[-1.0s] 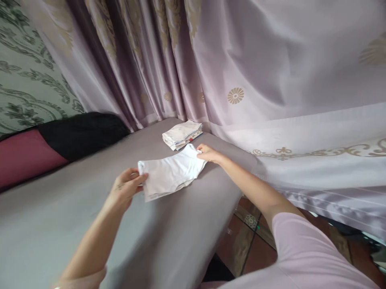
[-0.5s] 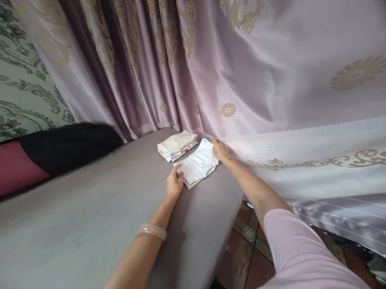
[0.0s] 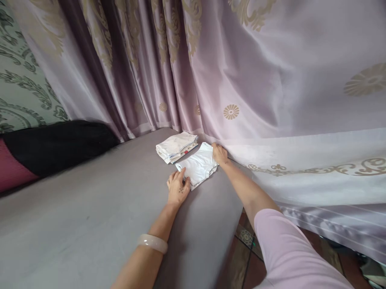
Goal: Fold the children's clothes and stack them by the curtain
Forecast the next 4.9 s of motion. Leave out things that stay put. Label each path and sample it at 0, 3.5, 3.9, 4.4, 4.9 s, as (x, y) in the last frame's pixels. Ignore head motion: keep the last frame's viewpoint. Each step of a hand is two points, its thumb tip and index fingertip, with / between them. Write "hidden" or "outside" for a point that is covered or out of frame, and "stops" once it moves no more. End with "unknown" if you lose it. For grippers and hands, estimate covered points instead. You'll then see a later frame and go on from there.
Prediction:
right hand: (217, 150)/(212, 147) (157, 211)/(157, 207) (138, 216)/(144, 215) unknown

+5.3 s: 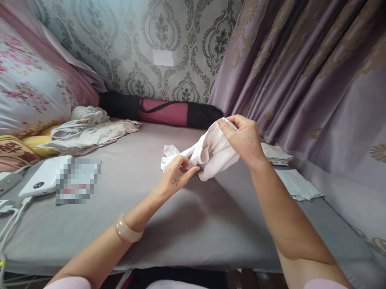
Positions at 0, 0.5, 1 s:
pale pink children's garment: (205, 153) (249, 148) (244, 159)
left hand: (197, 167)/(187, 167) (215, 158)/(211, 152) (180, 115)/(181, 115)
right hand: (218, 119)/(220, 125) (262, 88)/(261, 101) (276, 103)/(269, 110)

